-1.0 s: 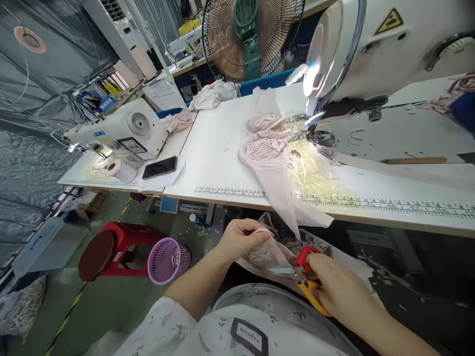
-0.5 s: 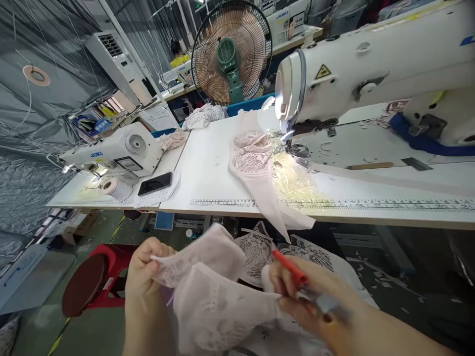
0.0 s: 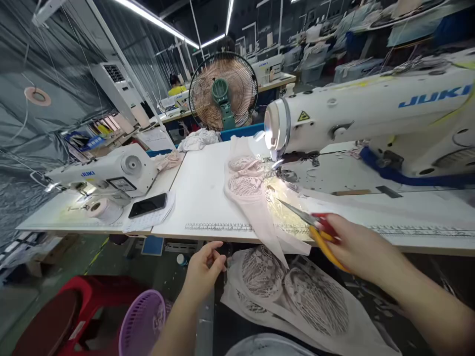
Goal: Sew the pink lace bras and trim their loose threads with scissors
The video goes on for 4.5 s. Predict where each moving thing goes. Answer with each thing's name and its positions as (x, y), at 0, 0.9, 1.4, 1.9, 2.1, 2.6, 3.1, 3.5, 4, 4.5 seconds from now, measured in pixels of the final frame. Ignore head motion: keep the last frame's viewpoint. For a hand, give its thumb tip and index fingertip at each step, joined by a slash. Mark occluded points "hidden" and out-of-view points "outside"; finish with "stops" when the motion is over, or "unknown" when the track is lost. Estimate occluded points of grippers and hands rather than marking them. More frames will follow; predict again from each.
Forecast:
scissors with red and yellow handles: (313, 223) (303, 248) (296, 264) (274, 301) (300, 307) (277, 270) (284, 255) (280, 254) (290, 249) (328, 320)
pink lace bra: (247, 178) (249, 226) (250, 268) (241, 286) (248, 309) (285, 301) (289, 286) (291, 284) (286, 285) (285, 281)

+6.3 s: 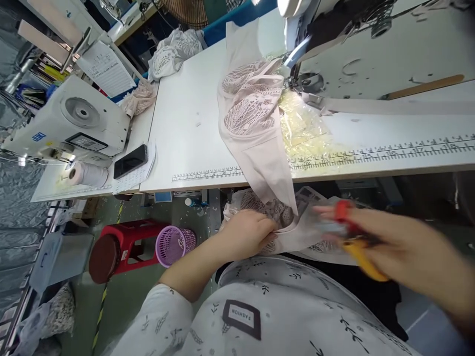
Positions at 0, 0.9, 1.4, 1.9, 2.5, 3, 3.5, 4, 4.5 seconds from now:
scissors with red and yellow handles: (345, 233) (300, 239) (302, 249) (315, 238) (336, 218) (348, 209) (337, 247) (334, 247) (352, 243)
pink lace bra: (286, 227) (259, 236) (261, 239) (259, 246) (303, 255) (296, 256) (287, 252) (285, 252) (290, 245)
left hand: (273, 234)/(272, 234) (229, 235)/(233, 238) (237, 238)/(229, 238) (249, 233)/(246, 209) (306, 234)/(298, 193) (313, 237)/(298, 242) (299, 229)/(284, 232) (300, 231)/(279, 234) (288, 226)/(273, 231)
right hand: (326, 245)/(310, 233) (296, 243)/(315, 247) (305, 253)/(316, 256) unknown

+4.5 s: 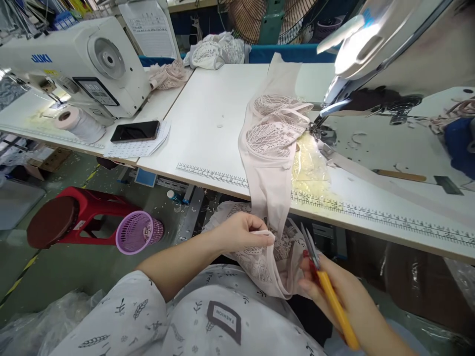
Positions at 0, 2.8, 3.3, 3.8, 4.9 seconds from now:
scissors with red and yellow handles: (321, 275) (319, 261) (375, 262) (290, 250) (272, 237)
pink lace bra: (275, 124) (265, 196) (263, 222) (239, 238) (260, 265)
left hand: (279, 244)/(262, 244) (247, 267)/(260, 256) (235, 205)/(249, 201) (213, 241)/(219, 228) (252, 249)/(257, 239)
right hand: (294, 276)/(302, 279) (297, 267)/(285, 257) (335, 247)/(326, 248) (286, 258)/(299, 261) (273, 247)/(284, 247)

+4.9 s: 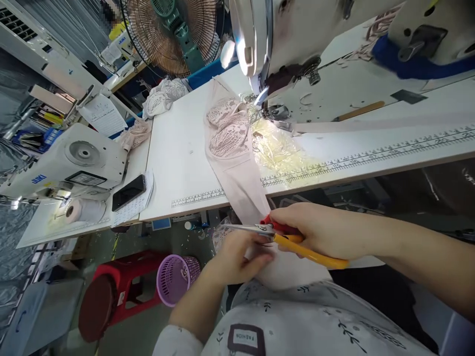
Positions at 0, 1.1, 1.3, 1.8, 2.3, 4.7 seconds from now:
scissors with red and yellow handles: (276, 234) (274, 215) (274, 216) (271, 221) (333, 260) (305, 251)
pink lace bra: (286, 267) (285, 251) (281, 251) (279, 254) (275, 247) (276, 237)
left hand: (266, 255)/(268, 242) (279, 234)/(266, 236) (279, 232)/(266, 235) (277, 236)/(271, 238) (273, 233)/(261, 239) (287, 254)/(282, 256)
right hand: (282, 244)/(291, 239) (287, 226)/(293, 225) (287, 229)/(292, 224) (284, 230)/(291, 226) (320, 276)/(328, 263) (305, 254)/(310, 257)

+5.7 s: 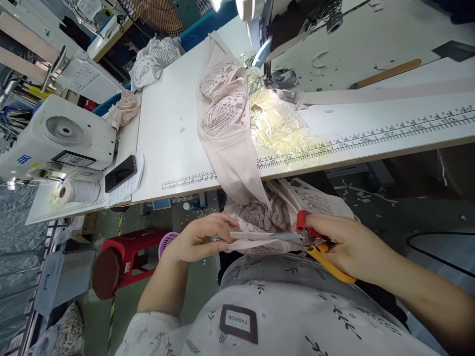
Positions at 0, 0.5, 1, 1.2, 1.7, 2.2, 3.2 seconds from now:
scissors with red and yellow handles: (308, 240) (313, 246) (318, 249) (320, 250) (388, 237) (394, 195) (349, 236)
pink lace bra: (260, 232) (261, 233) (260, 232) (262, 229) (295, 238) (318, 235) (287, 236)
left hand: (228, 245)/(231, 251) (232, 235)/(226, 242) (224, 225)/(230, 226) (225, 221)/(231, 222) (294, 228)/(290, 180) (340, 229)/(323, 210) (305, 215)/(293, 221)
right hand: (306, 240)/(307, 246) (320, 244)/(311, 249) unknown

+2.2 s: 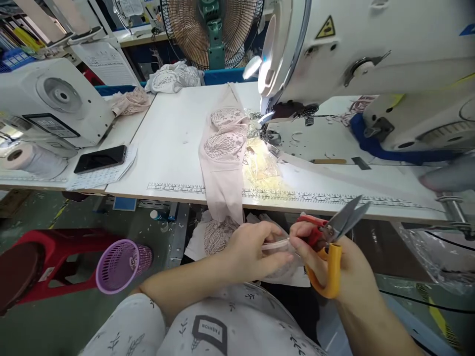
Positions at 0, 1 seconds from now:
scissors with red and yellow handles: (328, 237) (296, 267)
pink lace bra: (278, 259) (254, 257)
left hand: (294, 257)/(284, 241) (271, 242)/(261, 245)
right hand: (291, 239)/(298, 242) (291, 285)/(297, 283)

